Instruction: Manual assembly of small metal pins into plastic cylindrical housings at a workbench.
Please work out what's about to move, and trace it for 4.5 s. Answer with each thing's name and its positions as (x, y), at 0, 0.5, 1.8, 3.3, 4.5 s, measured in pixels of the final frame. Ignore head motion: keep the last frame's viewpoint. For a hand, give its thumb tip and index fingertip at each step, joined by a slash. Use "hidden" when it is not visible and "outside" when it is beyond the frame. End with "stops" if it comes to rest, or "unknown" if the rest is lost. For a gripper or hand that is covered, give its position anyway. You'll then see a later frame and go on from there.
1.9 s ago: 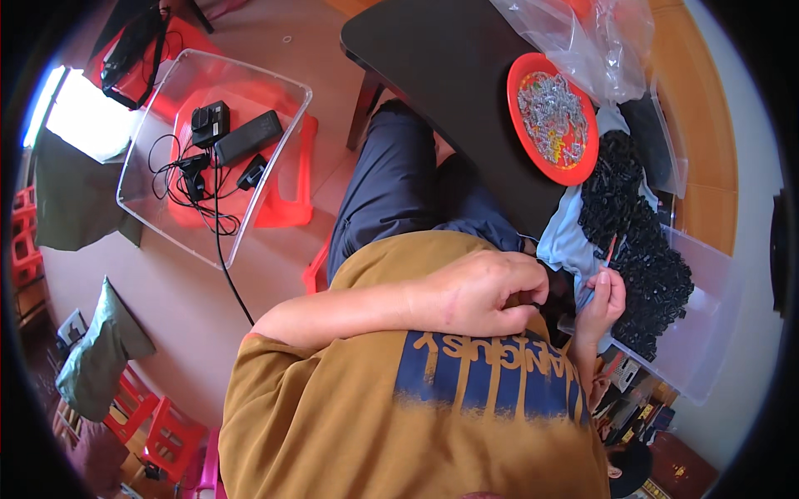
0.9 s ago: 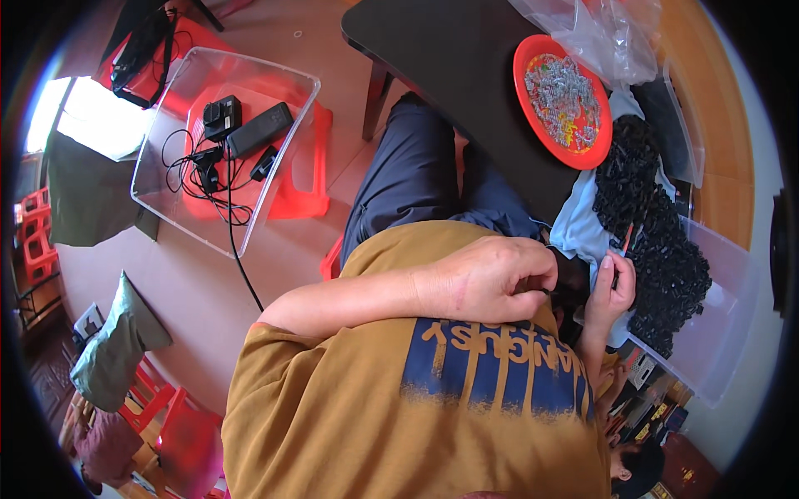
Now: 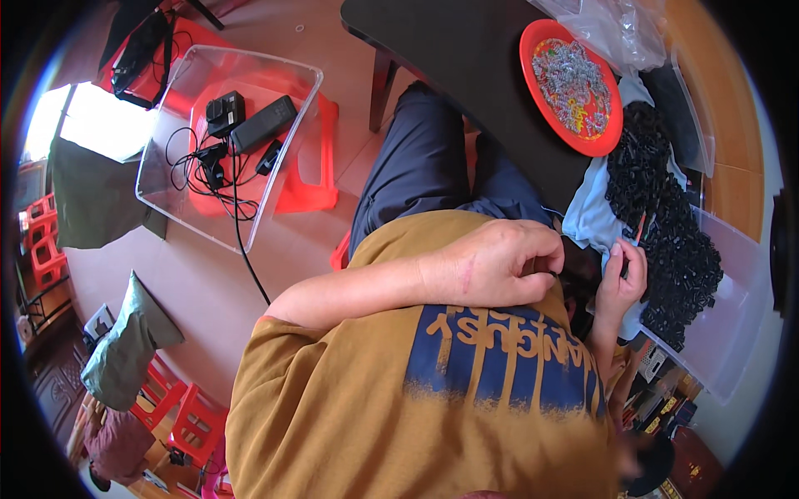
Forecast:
left hand: (543, 279)/(546, 269) (541, 266)/(544, 255) (478, 173)/(488, 173) (474, 93)/(475, 91) (447, 109)/(445, 107)
right hand: (617, 246)/(619, 240) (616, 246)/(616, 239) (610, 244)/(614, 239) (596, 259)/(605, 252) (597, 280)/(606, 270)

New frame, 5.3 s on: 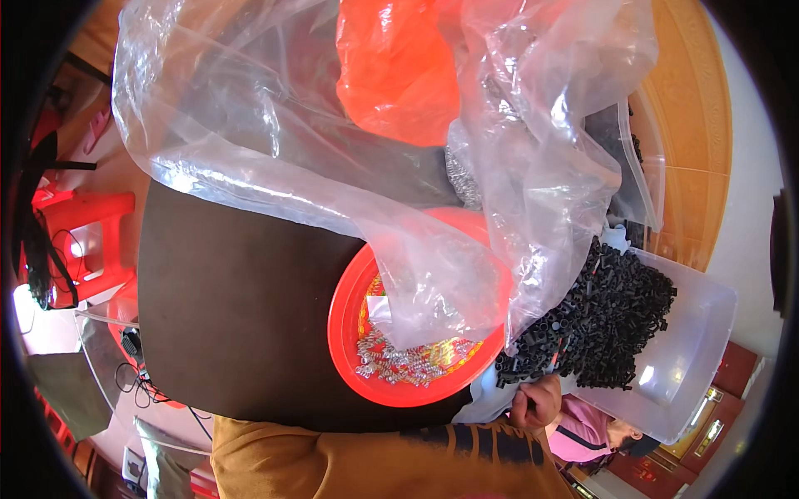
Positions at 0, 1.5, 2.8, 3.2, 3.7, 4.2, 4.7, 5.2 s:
black plastic cylindrical housing: hidden (442, 466) (507, 423) (509, 415) (511, 405) stops
left hand: (329, 246)/(325, 236) (440, 459)/(434, 473) (530, 425)/(517, 381) (496, 448)/(497, 394) (443, 346)/(459, 332) (446, 316)/(458, 304) (451, 317)/(462, 308) (435, 321)/(448, 319)
right hand: (517, 390)/(523, 387) (499, 391)/(510, 391) (498, 418)/(517, 419) (477, 422)/(495, 420) (498, 413)/(518, 403) (494, 417)/(516, 406) (494, 413)/(513, 405) (499, 410)/(518, 405)

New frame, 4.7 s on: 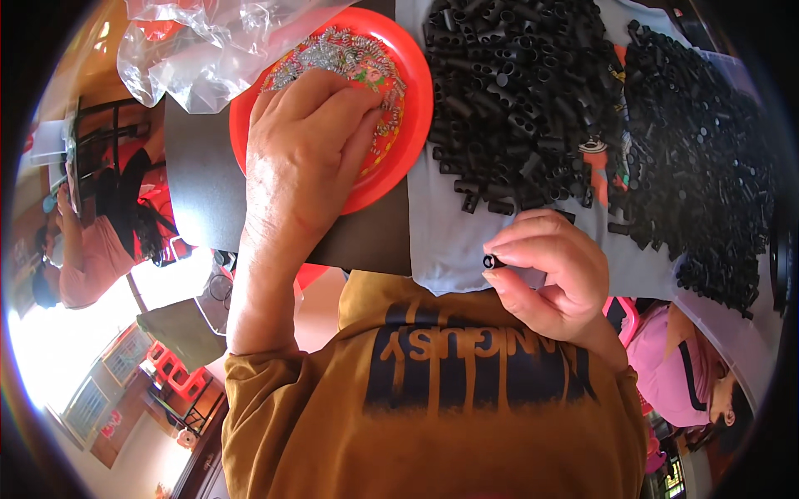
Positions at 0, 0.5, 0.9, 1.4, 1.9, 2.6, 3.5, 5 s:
black plastic cylindrical housing: (491, 261) (498, 257) (498, 258) (496, 281) (518, 288) (544, 297) (605, 304) (594, 294)
small metal spring: hidden hidden hidden (484, 283) hidden hidden hidden (594, 294)
left hand: (367, 117)/(369, 100) (340, 121)/(338, 111) (356, 170)/(350, 169) (457, 287)/(459, 272) (513, 318)/(491, 300) (500, 307)/(507, 281) (573, 222)/(607, 213) (573, 189)/(596, 179)
right hand: (484, 272)/(499, 253) (492, 268)/(507, 254) (495, 265)/(508, 252) (495, 288)/(512, 279) (545, 281)/(554, 259) (512, 297)/(527, 275) (588, 298)/(618, 291) (580, 285)/(609, 284)

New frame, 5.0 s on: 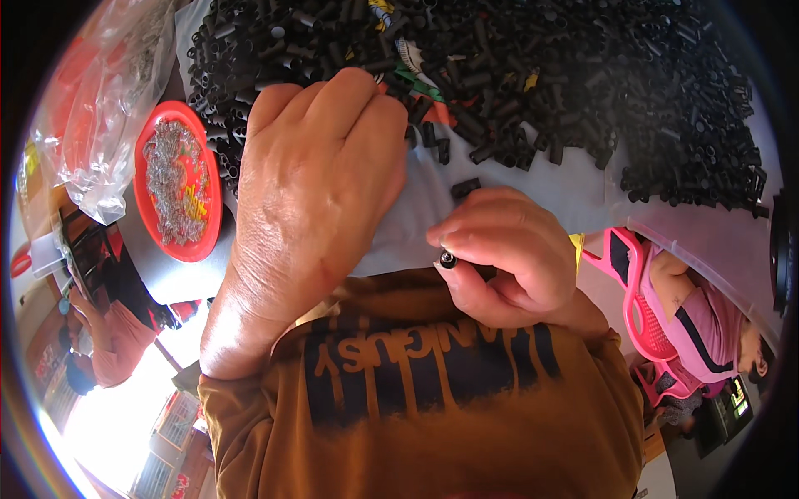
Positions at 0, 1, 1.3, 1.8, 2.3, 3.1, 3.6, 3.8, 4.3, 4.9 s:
black plastic cylindrical housing: (447, 258) (382, 267) (369, 260) (355, 284) (356, 308) (348, 294) (344, 294) (350, 292) (311, 237) hidden
small black plastic plunger: hidden (367, 260) (355, 256) (351, 276) (354, 295) (350, 288) (347, 284) (346, 283) hidden hidden
left hand: (379, 143)/(389, 119) (365, 280)/(366, 243) (351, 268)/(353, 236) (333, 287)/(345, 265) (333, 294)/(348, 285) (367, 306)/(340, 263) (376, 285)/(332, 243) (367, 278)/(335, 245) (331, 243)/(285, 179) (259, 44)/(268, 2)
right hand: (440, 249)/(447, 240) (387, 285)/(383, 255) (379, 279)/(371, 251) (375, 294)/(353, 275) (377, 301)/(354, 295) (357, 298)/(331, 277) (354, 291)/(325, 272) (355, 276)/(326, 265) (413, 280)/(391, 260) (510, 202)/(519, 178)

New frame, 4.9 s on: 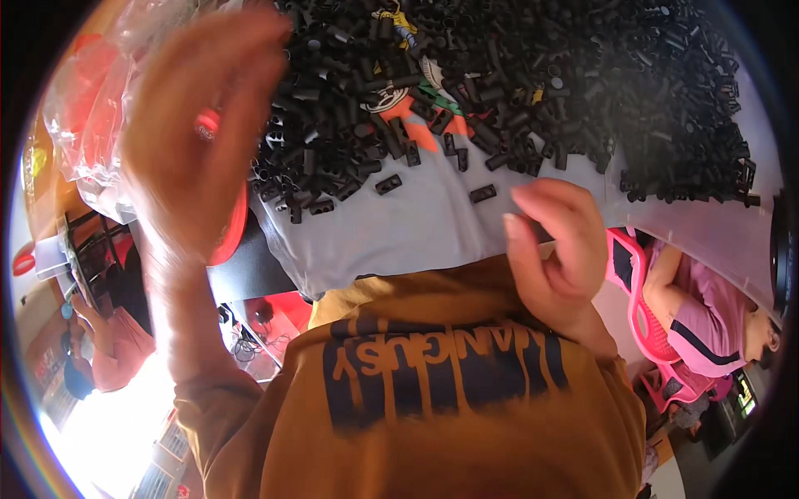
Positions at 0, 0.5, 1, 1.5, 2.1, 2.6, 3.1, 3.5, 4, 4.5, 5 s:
black plastic cylindrical housing: (482, 193) (492, 213) (463, 239) (426, 271) (344, 283) hidden hidden hidden hidden hidden hidden
tangled small metal springs: hidden hidden hidden hidden (202, 212) (177, 258) (177, 250) (164, 257) (163, 260) (175, 251) (184, 258)
left hand: (264, 73)/(271, 32) (186, 242)/(179, 229) (195, 229)/(189, 219) (220, 186)/(217, 183) (197, 222)/(192, 215) (181, 262)/(164, 258) (182, 256)/(173, 257) (175, 261)/(171, 258) (167, 261)/(167, 258) (181, 254)/(168, 258) (170, 241)/(180, 245)
right hand: (509, 217)/(515, 194) (491, 218)/(495, 202) (469, 258)/(459, 242) (421, 275)/(396, 253) (341, 298)/(314, 261) (190, 274)/(174, 254) (184, 262)/(177, 247) (156, 264)/(161, 253) (160, 272)/(158, 257) (177, 262)/(178, 248) (188, 263)/(177, 249)

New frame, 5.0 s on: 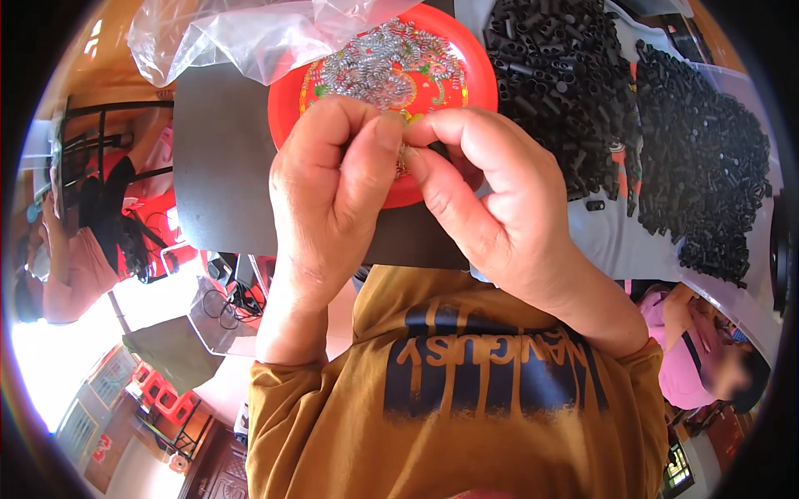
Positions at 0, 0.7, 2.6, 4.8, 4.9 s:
tangled small metal springs: (403, 157) (411, 119) hidden hidden hidden
left hand: (386, 122)/(379, 138) (381, 115)/(375, 121) (406, 78)/(418, 59) (404, 83)/(434, 63) (411, 107)/(440, 86)
right hand: (412, 166)/(420, 139) (414, 149)/(399, 126) (546, 233)/(553, 218) (551, 235)/(559, 215) (551, 232)/(561, 213)

